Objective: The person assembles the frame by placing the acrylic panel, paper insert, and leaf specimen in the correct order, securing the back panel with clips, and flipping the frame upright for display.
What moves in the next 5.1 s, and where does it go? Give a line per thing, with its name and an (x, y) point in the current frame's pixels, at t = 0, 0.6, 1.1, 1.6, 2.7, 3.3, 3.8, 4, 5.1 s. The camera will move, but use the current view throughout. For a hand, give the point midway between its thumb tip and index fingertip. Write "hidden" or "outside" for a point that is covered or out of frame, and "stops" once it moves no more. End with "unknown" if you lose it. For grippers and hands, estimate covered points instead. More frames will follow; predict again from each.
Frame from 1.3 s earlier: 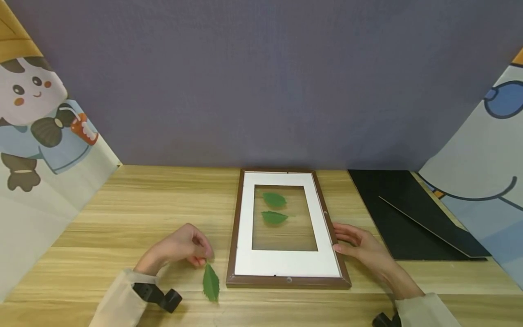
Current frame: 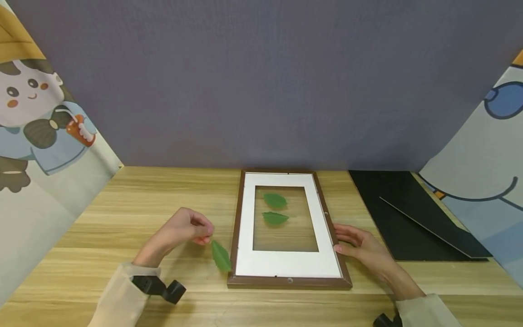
green leaf: (221, 256) (237, 251) (254, 246) (267, 240) (277, 242) (281, 239) (288, 238) (289, 237) (283, 236)
left hand: (213, 233) (227, 229) (244, 225) (256, 222) (261, 227) (263, 227) (268, 234) (270, 236) (249, 224)

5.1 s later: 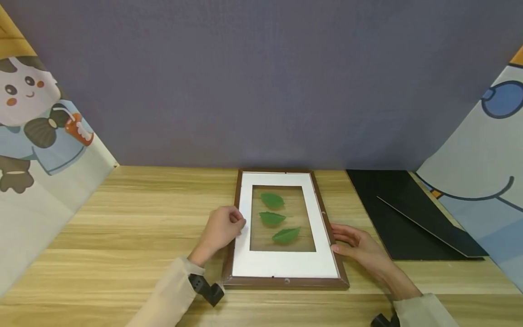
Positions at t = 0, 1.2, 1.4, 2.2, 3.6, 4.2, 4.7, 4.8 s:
brown wooden picture frame with white mat: (282, 224) (271, 223) stops
left hand: (245, 224) (224, 222) stops
right hand: (334, 236) (323, 236) (323, 235) (332, 229) (377, 218) (398, 216) (417, 213) (419, 211)

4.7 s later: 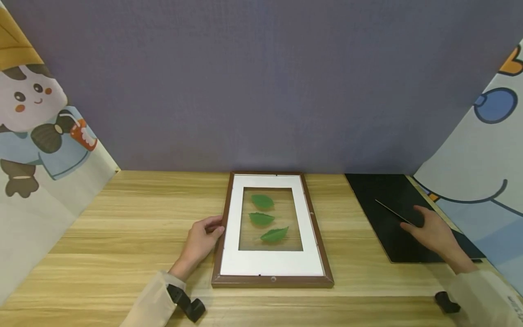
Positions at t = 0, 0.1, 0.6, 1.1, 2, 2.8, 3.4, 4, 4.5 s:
black back panel with stand: (405, 216) (405, 216) (405, 216) (403, 217) (398, 217) (387, 218) (374, 219) (369, 218) (365, 216)
right hand: (414, 216) (416, 214) (425, 214) unknown

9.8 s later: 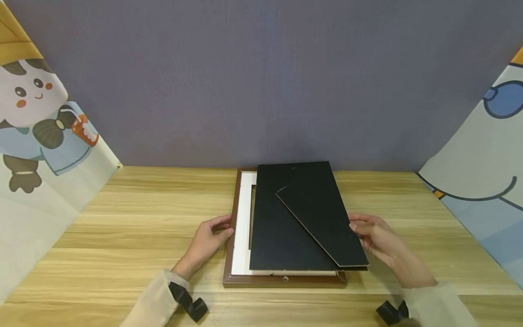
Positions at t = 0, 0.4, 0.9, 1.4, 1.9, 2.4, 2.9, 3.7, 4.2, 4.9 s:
black back panel with stand: (302, 214) (289, 219) (282, 225) (283, 221) stops
right hand: (352, 223) (339, 229) (332, 233) (329, 231) (330, 228) (327, 227) (327, 227) (325, 225) stops

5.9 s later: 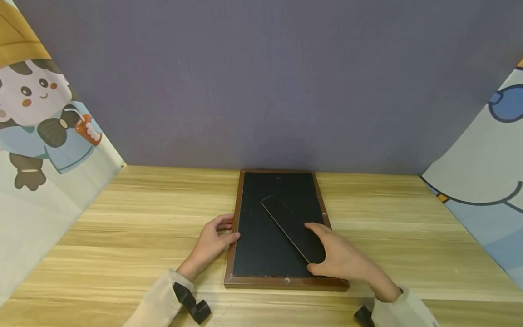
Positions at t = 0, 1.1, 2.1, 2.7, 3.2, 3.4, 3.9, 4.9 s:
right hand: (309, 246) (325, 216) (321, 201) (327, 200) (324, 203) (325, 204) (321, 205) (317, 209)

